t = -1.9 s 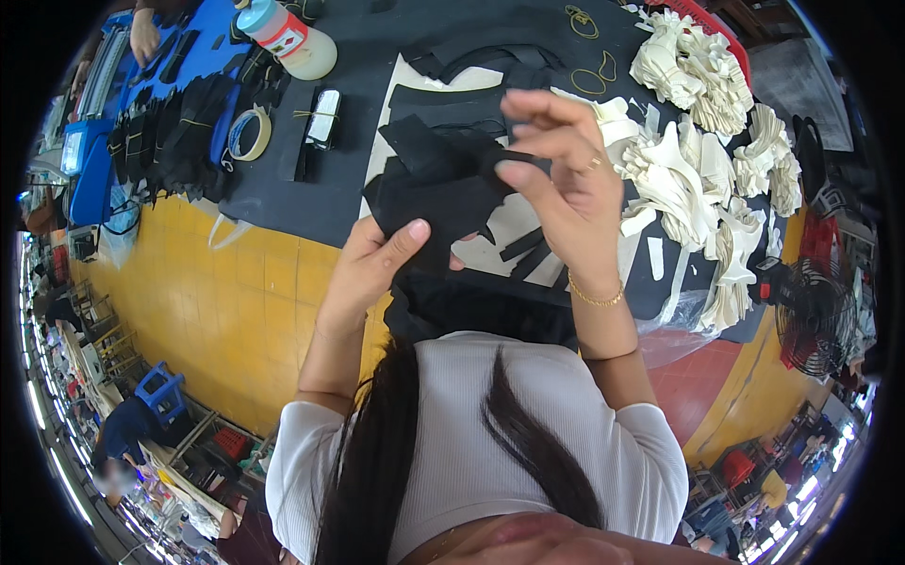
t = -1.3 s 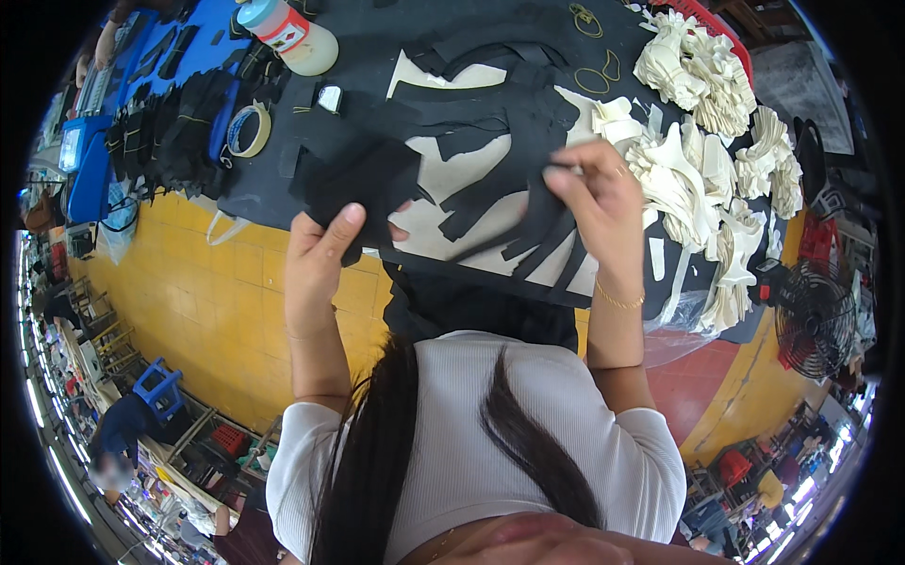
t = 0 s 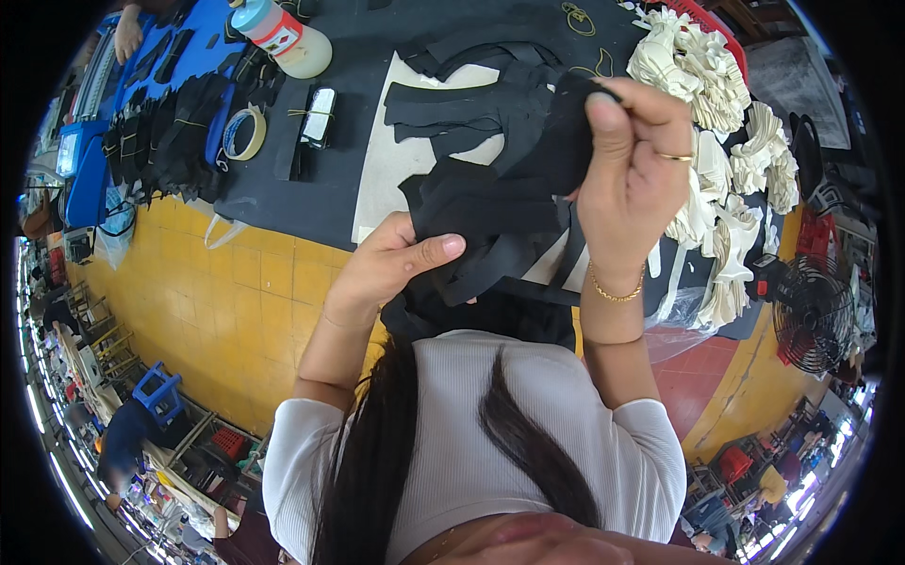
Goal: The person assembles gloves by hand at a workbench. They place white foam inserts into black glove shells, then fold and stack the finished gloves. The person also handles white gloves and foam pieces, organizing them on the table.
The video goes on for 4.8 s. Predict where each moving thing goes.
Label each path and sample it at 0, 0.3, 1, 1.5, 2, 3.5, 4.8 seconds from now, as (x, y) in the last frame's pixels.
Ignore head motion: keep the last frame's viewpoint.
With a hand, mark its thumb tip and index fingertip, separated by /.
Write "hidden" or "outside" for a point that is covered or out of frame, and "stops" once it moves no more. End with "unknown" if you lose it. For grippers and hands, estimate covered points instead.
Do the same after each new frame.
bunch of black fabric pieces: (478, 219) (479, 229) (330, 204) (385, 197) (435, 224) (442, 216) (486, 225)
left hand: (460, 244)/(476, 225) (453, 248)/(474, 237) (257, 265)/(315, 244) (377, 237)/(403, 229) (426, 274)/(466, 244) (412, 247)/(433, 204) (445, 266)/(471, 226)
right hand: (584, 94)/(595, 85) (693, 68)/(704, 62) (527, 144)/(547, 118) (542, 250)/(543, 230) (498, 302)/(524, 168) (639, 359)/(645, 319) (497, 251)/(515, 244)

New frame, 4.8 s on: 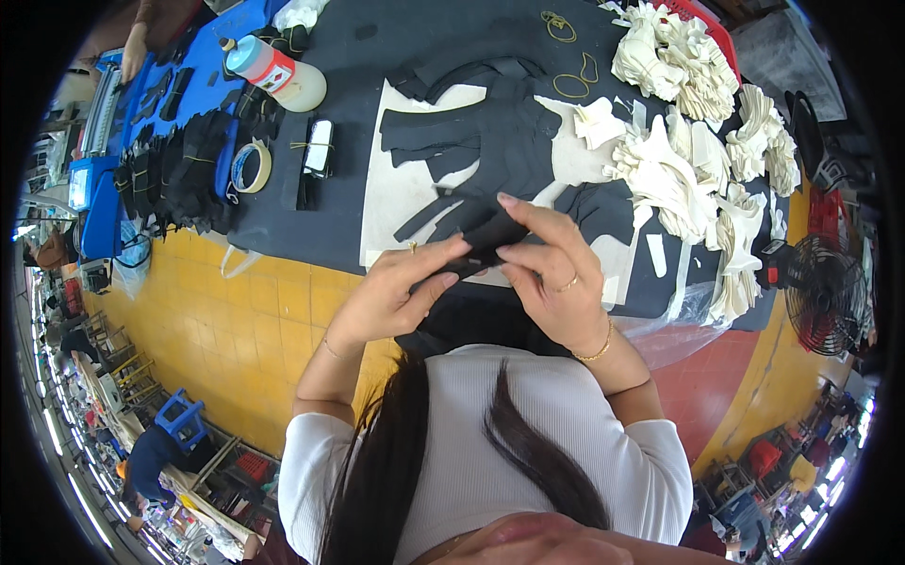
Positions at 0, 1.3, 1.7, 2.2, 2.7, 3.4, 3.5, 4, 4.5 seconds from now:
bunch of black fabric pieces: (481, 240) (429, 258) (348, 192) (462, 262) hidden hidden hidden hidden hidden
small stack of black fabric pieces: (597, 209) (597, 209) (597, 209) (597, 209) (575, 232) (544, 248) (537, 249) (526, 227) (564, 217)
left hand: (446, 282)/(467, 242) (401, 251)/(407, 227) (329, 230)/(322, 208) (425, 278)/(436, 259) (474, 220)/(500, 211) (479, 224)/(491, 179) (475, 219)/(490, 177) (505, 243)/(491, 191) (521, 245)/(505, 190)
right hand: (493, 264)/(508, 256) (453, 322)/(434, 316) (498, 242)/(494, 210) (476, 276)/(472, 251) (605, 222)/(606, 199) (577, 232)/(582, 207) (571, 243)/(581, 216) (506, 258)/(518, 218) (602, 250)/(627, 226)

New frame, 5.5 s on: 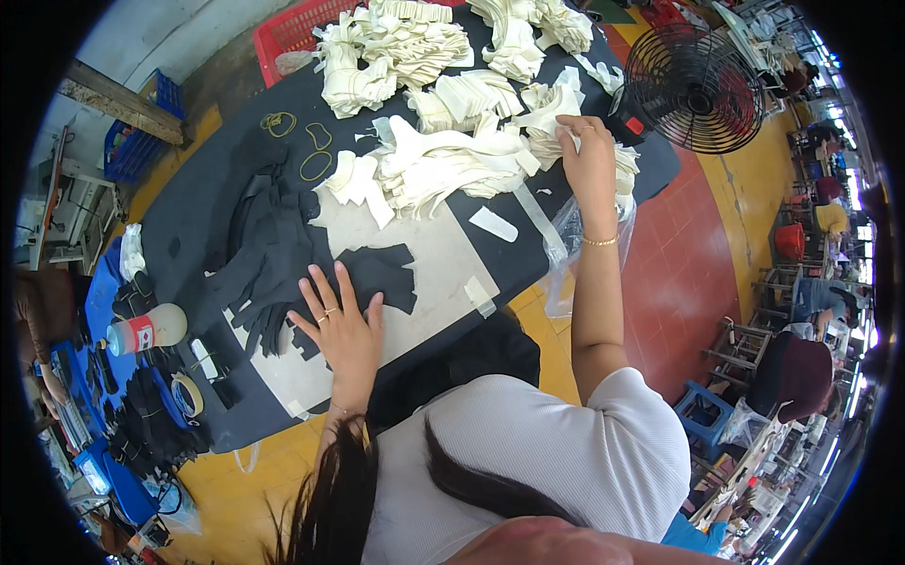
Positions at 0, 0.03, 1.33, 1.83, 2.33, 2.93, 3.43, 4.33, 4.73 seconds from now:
white Y-shaped foam piece: hidden hidden (426, 126) (492, 63) (604, 64) (576, 147) stops
long white curved foam insert: hidden hidden hidden hidden hidden hidden hidden (448, 163) (476, 150)
left hand: (377, 296)/(337, 263) (381, 298)/(341, 264) (421, 309)/(383, 275) (417, 309)/(380, 277) unknown
right hand: (553, 133)/(557, 119) (553, 130)/(558, 115) (445, 118)/(442, 110) (493, 77)/(469, 73) (603, 91)/(601, 84) (454, 166)/(445, 149) (447, 163)/(445, 157) (446, 172)/(446, 162) (500, 150)/(502, 145)

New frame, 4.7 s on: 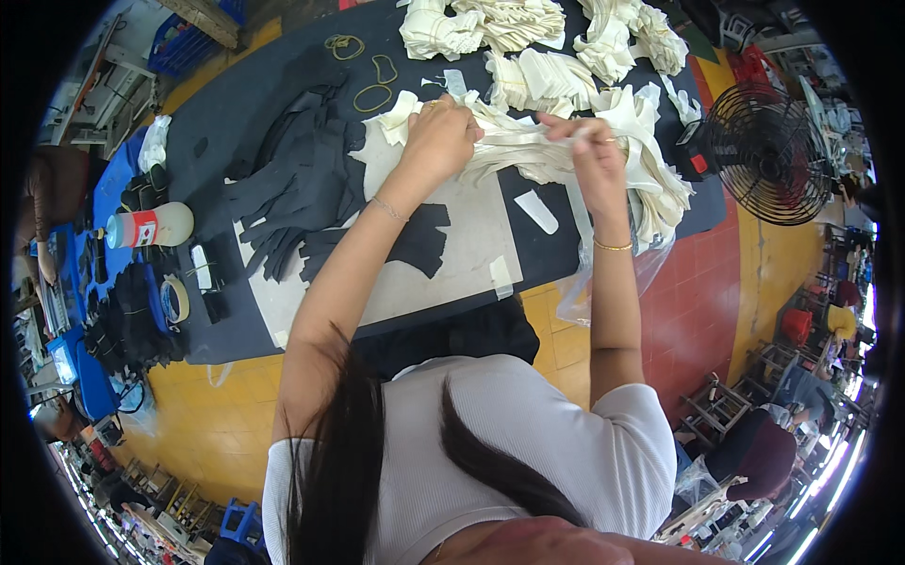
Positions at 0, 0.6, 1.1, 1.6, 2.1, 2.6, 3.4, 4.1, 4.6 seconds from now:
long white curved foam insert: (544, 137) (699, 249) (469, 260) (474, 259) (516, 249) (542, 275) (399, 298) stops
black curved fabric piece: hidden hidden hidden hidden (388, 219) (444, 274) (388, 291) (378, 295) (380, 294)
left hand: (478, 132)/(465, 130) (474, 138)/(466, 117) (411, 297)/(394, 258) (384, 247)/(373, 226) (387, 250)/(382, 236) (423, 283)/(422, 268) (417, 344)/(406, 315) (401, 347)/(391, 326) (403, 343)/(386, 322)
right hand: (569, 145)/(572, 141) (738, 249)/(736, 231) (455, 245)/(455, 252) (461, 237)/(461, 245) (514, 219)/(510, 223) (529, 260)/(529, 260) (384, 296)/(395, 296) stops

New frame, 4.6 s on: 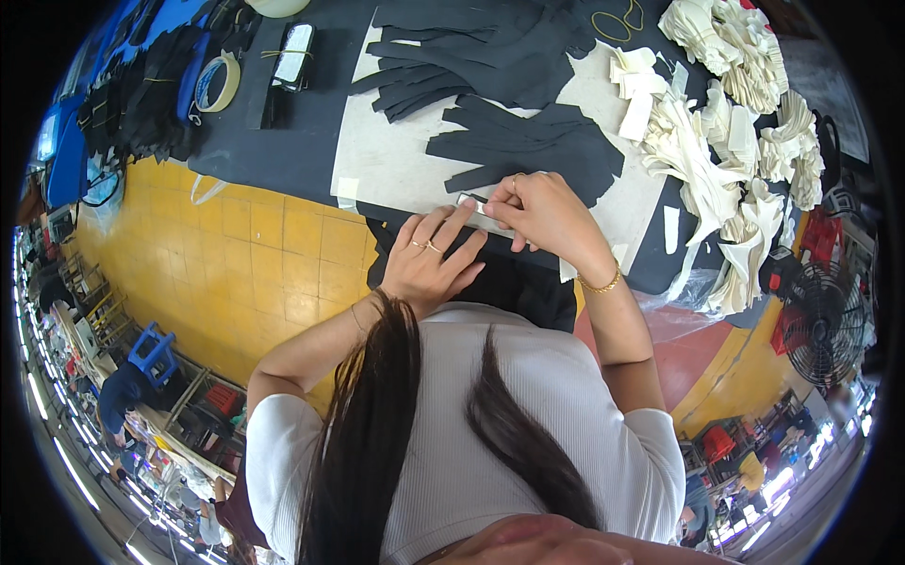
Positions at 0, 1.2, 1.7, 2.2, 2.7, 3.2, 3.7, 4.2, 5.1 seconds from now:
long white curved foam insert: (498, 219) (529, 224) (521, 215) (519, 216) (523, 217) (534, 216) (537, 224) (540, 232) (339, 78)
black curved fabric piece: (484, 201) (531, 218) (523, 209) (521, 209) (525, 210) (537, 208) (541, 213) (542, 224) (344, 83)
long white curved foam insert: hidden hidden hidden hidden hidden hidden hidden (616, 251) (612, 234)
left hand: (473, 263)/(478, 234) (491, 260)/(499, 217) (529, 267)/(550, 227) (532, 268)/(555, 232) (538, 264)/(575, 248) (540, 264)/(566, 243) (527, 237)/(541, 209) (527, 238)/(537, 216) (512, 187)/(517, 165)
right hand: (489, 206)/(496, 213) (564, 231)/(582, 213) (565, 237)/(581, 213) (572, 246)/(587, 236) (570, 270)/(577, 236) (575, 252)/(611, 211) (560, 243)/(570, 227) (642, 272)/(654, 255) (620, 243)/(618, 240)

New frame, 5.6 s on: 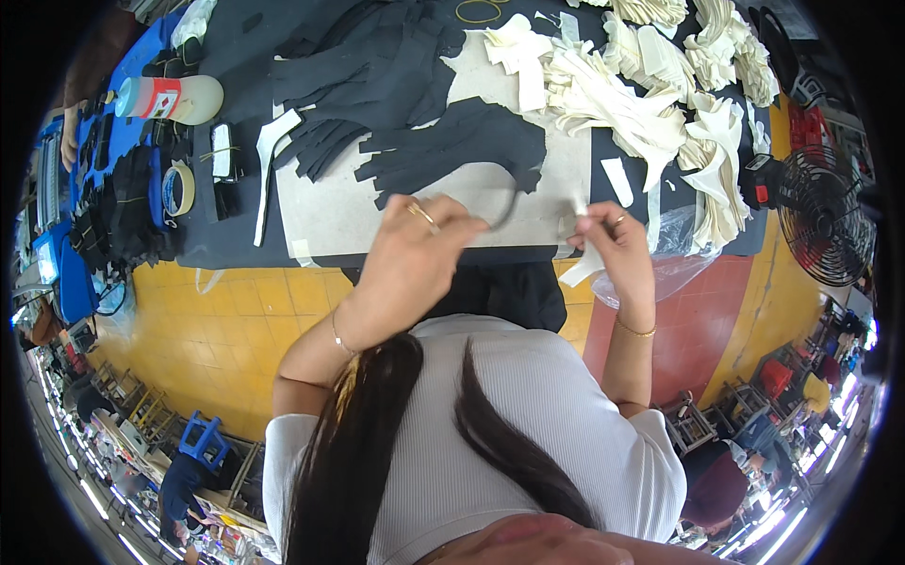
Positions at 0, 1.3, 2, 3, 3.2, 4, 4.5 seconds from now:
long white curved foam insert: (584, 243) (472, 223) (486, 224) (489, 217) (492, 215) (484, 218) (482, 218)
black curved fabric piece: (502, 215) (448, 212) (462, 214) (489, 210) (493, 207) (485, 212) (484, 212)
left hand: (460, 239)/(477, 229) (438, 274)/(431, 240) (443, 269)/(425, 235) (459, 269)/(455, 223) (492, 272)/(487, 220) (507, 276)/(525, 223) (502, 254)/(544, 234)
right hand: (581, 218)/(578, 216) (460, 219)/(470, 228) (481, 221)/(486, 222) (531, 216)/(545, 218) (530, 215)/(542, 216) (545, 233)/(558, 219) (517, 207)/(555, 193)

